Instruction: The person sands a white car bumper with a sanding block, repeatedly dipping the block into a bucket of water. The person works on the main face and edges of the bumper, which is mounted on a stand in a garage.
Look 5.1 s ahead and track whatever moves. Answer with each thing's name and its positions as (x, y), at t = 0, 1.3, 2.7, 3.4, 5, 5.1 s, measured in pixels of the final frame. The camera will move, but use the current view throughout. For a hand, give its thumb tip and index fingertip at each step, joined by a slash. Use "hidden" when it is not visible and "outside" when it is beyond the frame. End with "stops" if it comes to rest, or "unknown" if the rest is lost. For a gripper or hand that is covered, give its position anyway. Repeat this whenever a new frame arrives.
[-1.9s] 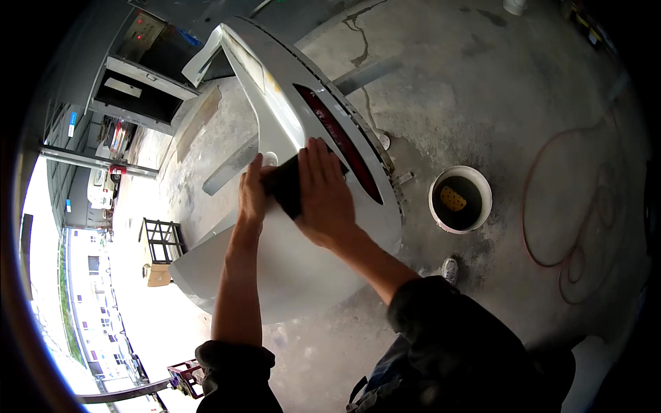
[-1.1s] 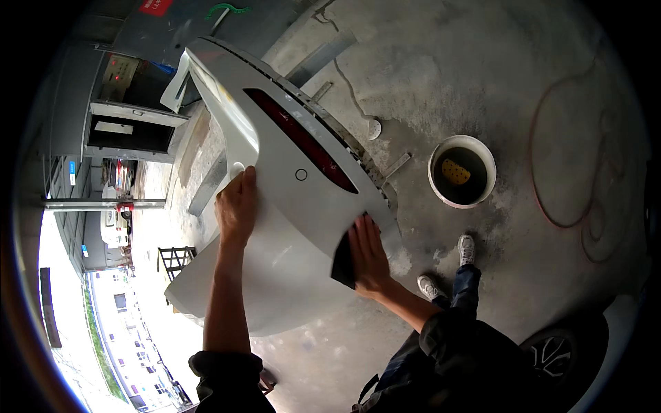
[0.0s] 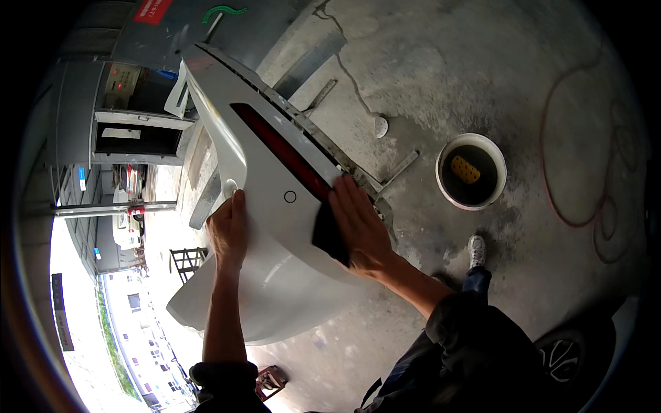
black sandpaper sheet: (332, 229) (226, 114) (487, 221) hidden (410, 80) (411, 92)
left hand: (236, 191)/(242, 213) (254, 197)/(259, 201) (219, 225)/(223, 229) (180, 257)/(184, 257) (360, 169)/(314, 148) (373, 190)/(329, 167)
right hand: (329, 238)/(336, 193) (222, 126)/(242, 93) (481, 225)/(478, 221) (460, 181)/(459, 184) (402, 60)/(397, 67) (406, 74)/(403, 78)

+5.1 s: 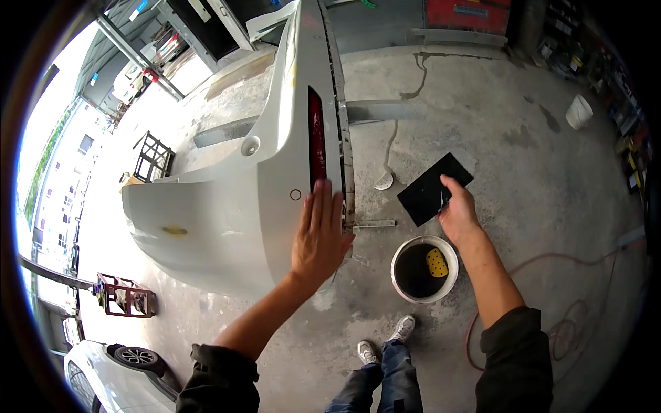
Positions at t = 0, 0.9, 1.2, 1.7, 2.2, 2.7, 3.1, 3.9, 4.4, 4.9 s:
black sandpaper sheet: (434, 190) (371, 206) (366, 198) (358, 209) (362, 176) (357, 124) (358, 118) (370, 163) (353, 245) (345, 281)
left hand: (353, 234)/(337, 194) (286, 178)/(267, 172) (294, 175)/(272, 173) (299, 174)/(280, 173) (299, 178)/(280, 179) (298, 183)/(276, 183) (293, 184)/(271, 183) (297, 179)/(279, 178) stops
right hand: (442, 176)/(437, 176) (360, 174)/(364, 179) (350, 165)/(356, 171) (352, 171)/(362, 173) (349, 146)/(358, 147) (335, 102)/(342, 101) (329, 101)/(336, 94) (347, 129)/(359, 131) (347, 207)/(355, 205) (346, 245)/(352, 249)

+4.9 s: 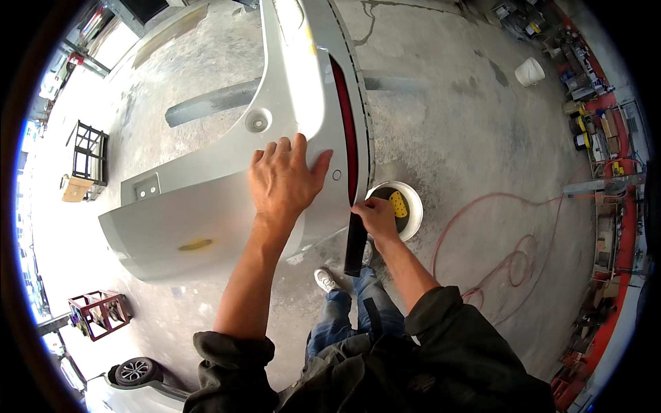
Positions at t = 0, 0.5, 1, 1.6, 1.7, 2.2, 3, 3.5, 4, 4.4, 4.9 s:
black sandpaper sheet: (356, 240) (356, 118) (341, 93) (352, 135) (355, 148) (354, 221) (364, 223) (360, 222) (361, 224) (333, 206) (358, 107)
right hand: (352, 206)/(355, 208) (334, 84)/(335, 87) (322, 63)/(325, 64) (333, 102)/(335, 101) (336, 115)/(338, 115) (341, 197)/(342, 193) (352, 202)/(354, 197) (353, 211)/(355, 206) (352, 212)/(354, 206) (317, 199)/(318, 191) (338, 72)/(344, 77)

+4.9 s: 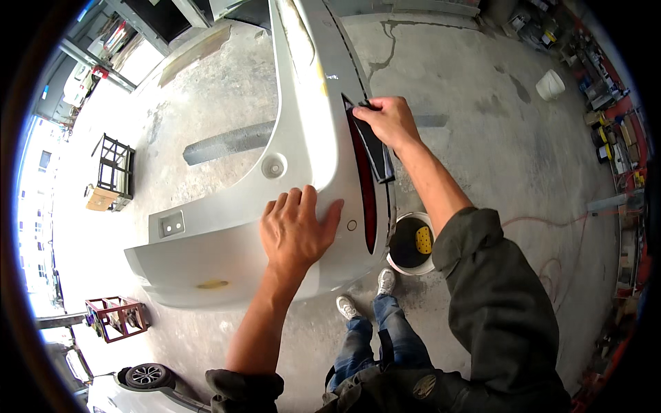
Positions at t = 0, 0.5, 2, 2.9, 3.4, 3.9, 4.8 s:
black sandpaper sheet: (376, 148) (363, 133) (371, 114) (387, 156) (381, 259) (361, 285) (354, 310)
left hand: (334, 204)/(312, 205) (330, 203)/(308, 204) (335, 205)/(310, 206) (338, 202)/(313, 204) (335, 199)/(311, 202) (333, 196)/(307, 198) (347, 301)/(332, 298)
right hand: (354, 112)/(360, 115) (338, 100)/(344, 103) (349, 97)/(361, 98) (363, 120)/(377, 122) (375, 225)/(383, 225) (363, 253)/(368, 250) (345, 316)/(339, 301)

